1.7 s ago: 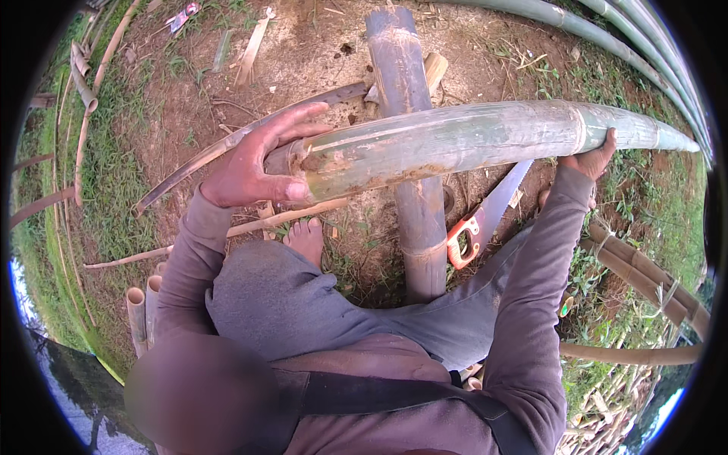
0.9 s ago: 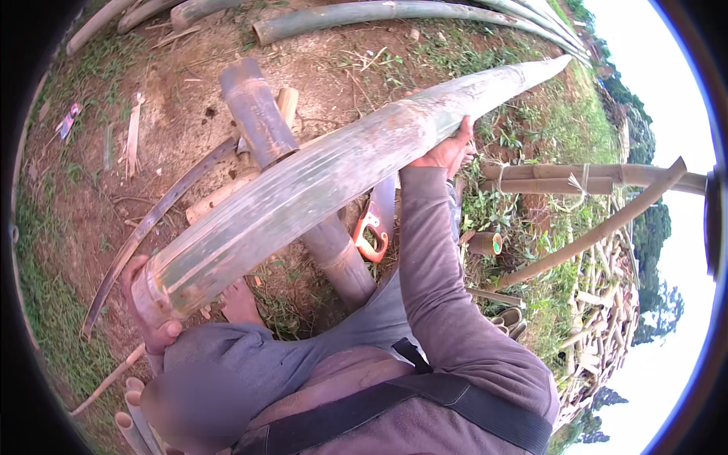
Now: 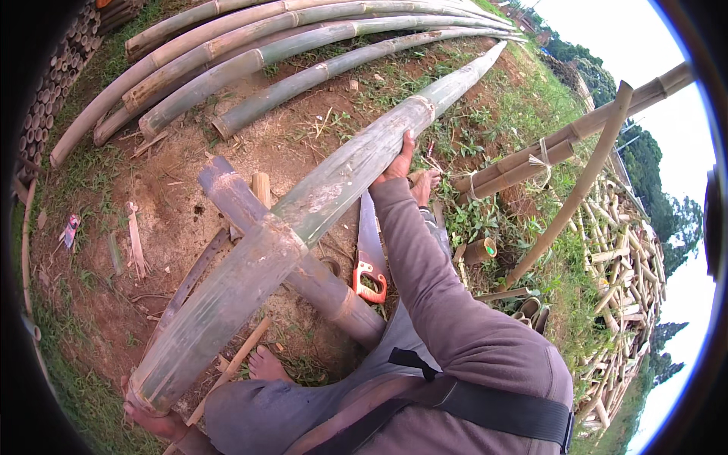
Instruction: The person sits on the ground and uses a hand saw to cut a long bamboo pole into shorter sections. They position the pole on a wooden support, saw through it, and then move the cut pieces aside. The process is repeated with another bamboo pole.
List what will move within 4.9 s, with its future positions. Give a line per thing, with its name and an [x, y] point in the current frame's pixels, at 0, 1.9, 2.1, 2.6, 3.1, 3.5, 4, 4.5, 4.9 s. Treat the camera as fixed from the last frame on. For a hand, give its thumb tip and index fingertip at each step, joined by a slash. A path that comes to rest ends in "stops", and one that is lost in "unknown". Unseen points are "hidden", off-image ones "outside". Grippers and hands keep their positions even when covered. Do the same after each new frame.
long green bamboo pole: [336, 182] [289, 233] [293, 193] [295, 223] [224, 259] [207, 281] [204, 268] stops
long thin split bamboo strip: [216, 387] [216, 387] [216, 387] [216, 387] [216, 387] [216, 387] [180, 451] [184, 438] [181, 439]
left hand: [123, 407]/[121, 380] [140, 423]/[135, 401] [124, 404]/[125, 388] [132, 410]/[134, 385] [108, 437]/[118, 434] [116, 408]/[134, 437] [201, 406]/[208, 429] [196, 412]/[196, 410] [180, 420]/[183, 414]
right hand: [407, 131]/[377, 120] [310, 320]/[303, 319] [375, 180]/[365, 193] [385, 117]/[370, 118] [295, 177]/[282, 183] [277, 261]/[277, 256] [286, 339]/[276, 332] [267, 337]/[253, 327] [263, 314]/[257, 303]

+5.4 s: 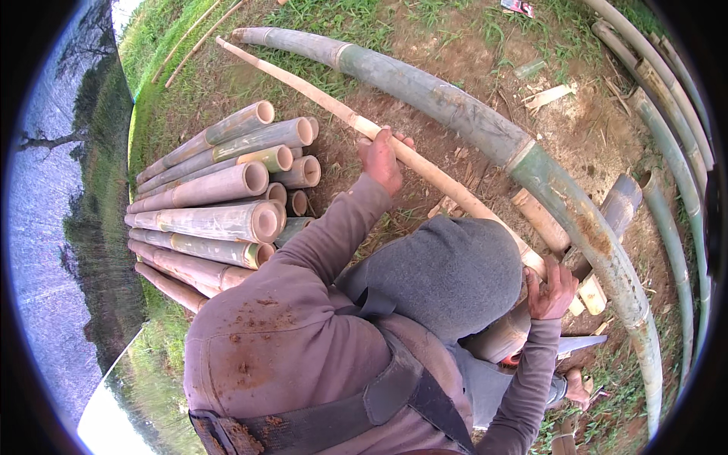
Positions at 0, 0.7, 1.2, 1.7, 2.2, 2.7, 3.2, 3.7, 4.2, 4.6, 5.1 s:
long thin split bamboo strip: [366, 127] [376, 123] [383, 119] [390, 107] [397, 98] [467, 119] [530, 165] [519, 148] [515, 141] [519, 139] [521, 151]
hand saw with orange handle: [566, 345] [566, 345] [566, 345] [566, 345] [566, 345] [566, 345] [566, 345] [553, 343] [569, 390] [611, 371] [601, 341]
left hand: [386, 127]/[385, 131] [397, 126]/[398, 127] [405, 122]/[403, 123] [414, 110]/[409, 112] [420, 99]/[419, 103] [492, 146]/[487, 122] [527, 172]/[538, 158] [525, 163]/[534, 149] [519, 156]/[531, 144] [508, 142]/[518, 127] [522, 159]/[534, 147]
right hand: [527, 271]/[547, 256] [532, 271]/[551, 259] [540, 267]/[558, 253] [552, 260]/[569, 245] [566, 247]/[581, 231] [577, 229]/[592, 218] [581, 226]/[599, 219] [504, 335]/[513, 336] [536, 387]/[536, 390] [556, 364]/[575, 368] [558, 368]/[576, 370]

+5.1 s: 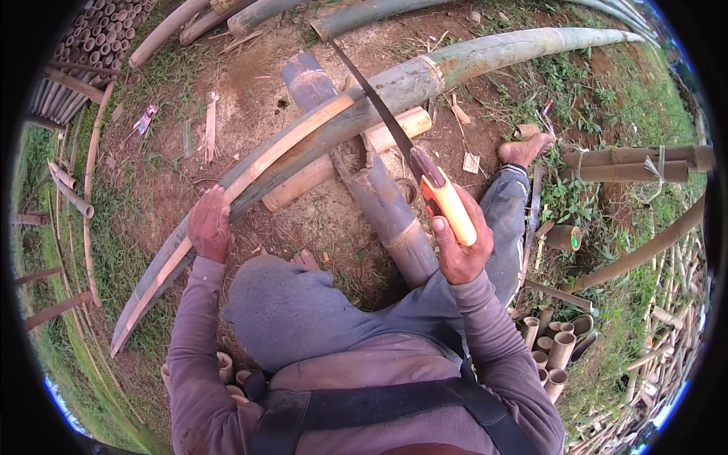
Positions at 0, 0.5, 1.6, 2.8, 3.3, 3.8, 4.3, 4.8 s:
long green bamboo pole: [324, 136] [324, 136] [324, 136] [310, 137] [309, 138] [309, 134] [306, 132] [312, 132]
long thin split bamboo strip: [231, 193] [229, 198] [229, 198] [189, 329] stops
hand saw with orange handle: [412, 154] [400, 151] [397, 153] [410, 185] [430, 214] [407, 183] [363, 131] [355, 117]
left hand: [225, 206]/[220, 188] [229, 208]/[223, 191] [230, 208]/[224, 190] [274, 194]/[251, 153] [273, 192]/[252, 153] [270, 195]/[249, 153] [269, 193]/[247, 151] [275, 189]/[253, 144]
right hand: [431, 219]/[452, 187] [441, 215]/[456, 183] [438, 203]/[449, 174] [448, 245]/[455, 214] [454, 282]/[469, 245] [443, 242]/[454, 212] [406, 163]/[413, 141] [400, 145]/[405, 127]

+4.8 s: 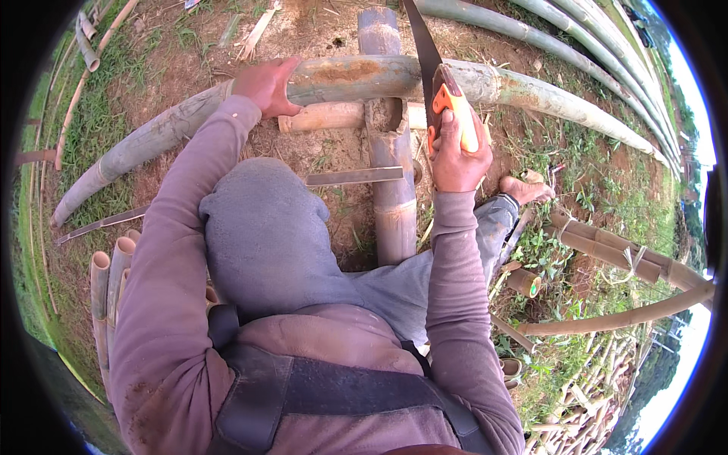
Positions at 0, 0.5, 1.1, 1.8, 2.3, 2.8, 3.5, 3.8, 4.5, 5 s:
long green bamboo pole: [350, 77] [348, 68] [353, 67] [361, 64] [363, 65] [355, 62] [354, 58] stops
hand saw with orange handle: [436, 74] [437, 112] [435, 64] [434, 61] [436, 53] [434, 86] [427, 37] [440, 172] [440, 163] [440, 177]
left hand: [295, 108]/[297, 57] [288, 100]/[293, 54] [299, 95]/[300, 47] [298, 99]/[302, 49] [302, 93]/[302, 50] [299, 97]/[301, 49] [296, 87]/[297, 38] stops
right hand: [446, 120]/[453, 110] [447, 167]/[457, 152] [450, 98]/[465, 92] [443, 105]/[450, 110] [446, 82]/[448, 91] [443, 139]/[447, 145] [440, 61]/[442, 69] [444, 248]/[448, 247] [449, 227]/[450, 227] [444, 252]/[446, 248]

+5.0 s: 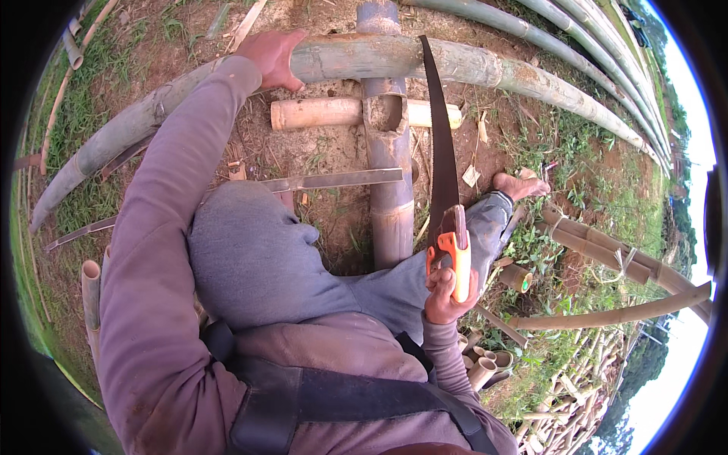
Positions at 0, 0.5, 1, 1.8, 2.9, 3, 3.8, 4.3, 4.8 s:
hand saw with orange handle: [445, 188] [442, 139] [438, 68] [447, 186] [445, 103] [444, 96] [441, 52] [440, 121] [442, 183]
right hand: [447, 263]/[448, 258] [448, 212]/[451, 209] [443, 108]/[445, 116] [447, 261]/[453, 258] [452, 162]/[455, 162] [451, 153]/[455, 153] [448, 86]/[453, 93] [451, 167]/[455, 171] [444, 238]/[449, 236]

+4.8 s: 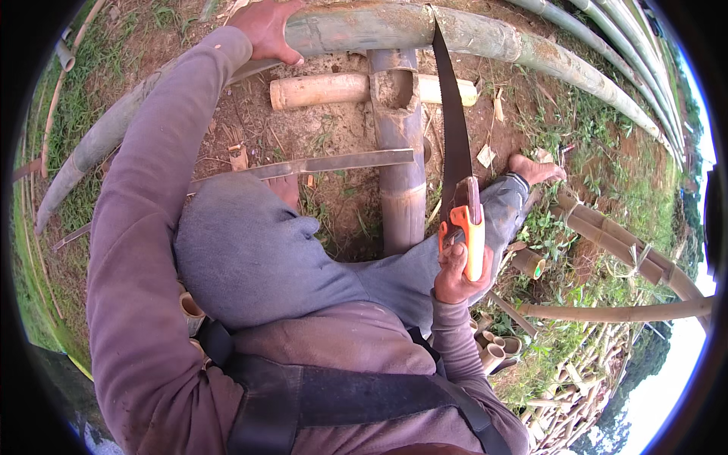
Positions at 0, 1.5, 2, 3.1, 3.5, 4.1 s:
hand saw with orange handle: [457, 165] [467, 174] [452, 95] [447, 99] [448, 19] [441, 60]
right hand: [458, 226]/[464, 223] [469, 249]/[478, 243] [452, 155]/[462, 155] [449, 159]/[455, 158] [444, 66]/[450, 70] [442, 118]/[448, 118]

